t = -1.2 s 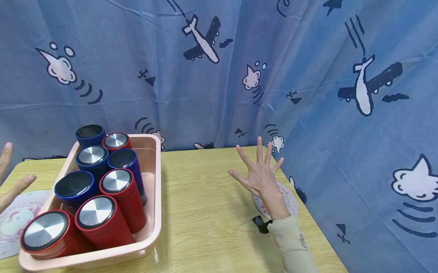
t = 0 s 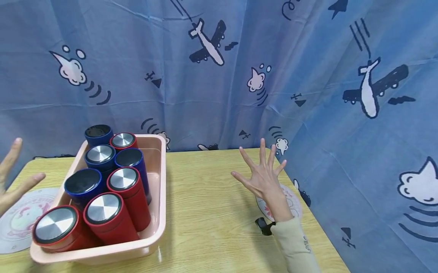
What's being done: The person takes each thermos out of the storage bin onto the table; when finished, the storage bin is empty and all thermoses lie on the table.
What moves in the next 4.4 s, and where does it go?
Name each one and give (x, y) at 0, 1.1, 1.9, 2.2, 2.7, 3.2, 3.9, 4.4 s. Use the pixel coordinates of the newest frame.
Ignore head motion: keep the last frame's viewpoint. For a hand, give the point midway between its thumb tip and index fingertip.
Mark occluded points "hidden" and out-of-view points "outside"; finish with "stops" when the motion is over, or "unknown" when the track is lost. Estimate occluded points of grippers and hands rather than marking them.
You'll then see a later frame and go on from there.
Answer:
left hand: (38, 158) (39, 212) (58, 238) (60, 235) (59, 232) (59, 236) stops
right hand: (244, 160) (238, 176) (221, 201) (208, 200) (185, 172) (163, 158) (150, 153) (149, 155)

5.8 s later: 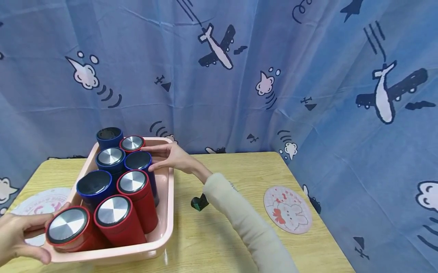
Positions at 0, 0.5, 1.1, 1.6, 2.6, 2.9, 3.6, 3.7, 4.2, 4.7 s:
glossy blue thermos with black top: (145, 171) (145, 171) (146, 171) (150, 173) (153, 173) (152, 173) (152, 168) (152, 166) (150, 161) (149, 153)
right hand: (155, 159) (154, 160) (154, 160) (158, 158) (161, 155) (160, 156) (160, 149) (159, 148) (158, 141) (157, 129)

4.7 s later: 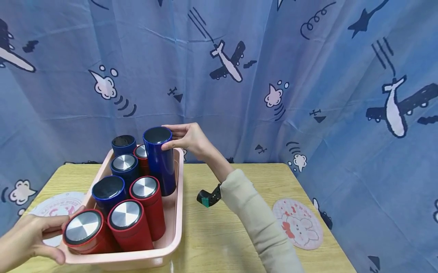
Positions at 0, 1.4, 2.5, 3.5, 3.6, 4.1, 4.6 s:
glossy blue thermos with black top: (161, 160) (193, 144) (213, 165) (213, 173) (212, 173) (205, 169) (204, 167)
right hand: (170, 137) (207, 114) (229, 143) (228, 153) (226, 153) (220, 151) (219, 148)

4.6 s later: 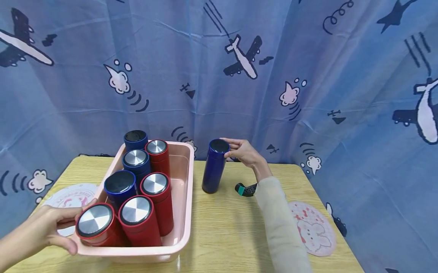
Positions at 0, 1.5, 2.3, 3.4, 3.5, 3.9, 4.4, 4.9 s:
right hand: (230, 147) (226, 144) (241, 145) (243, 156) (242, 157) (233, 164) (222, 172) (205, 181)

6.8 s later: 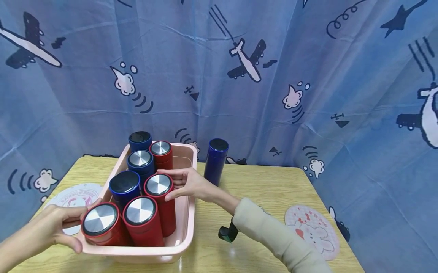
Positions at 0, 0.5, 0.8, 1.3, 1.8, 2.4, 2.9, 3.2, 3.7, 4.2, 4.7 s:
red thermos with silver top: (162, 202) (164, 202) (166, 202) (167, 198) (169, 192) (169, 184) (171, 176) (175, 170) (181, 161) (193, 159) (206, 161)
right hand: (170, 184) (171, 184) (173, 183) (176, 177) (178, 169) (178, 159) (180, 149) (185, 142) (194, 132) (206, 128) (222, 129)

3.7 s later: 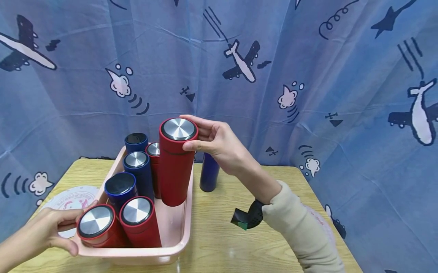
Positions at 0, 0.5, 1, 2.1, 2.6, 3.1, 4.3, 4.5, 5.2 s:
red thermos with silver top: (176, 161) (187, 159) (201, 161) (224, 168) (230, 172) (240, 175) (240, 169) (237, 167) (232, 165)
right hand: (189, 132) (200, 128) (216, 129) (239, 144) (245, 152) (255, 155) (255, 149) (252, 148) (246, 146)

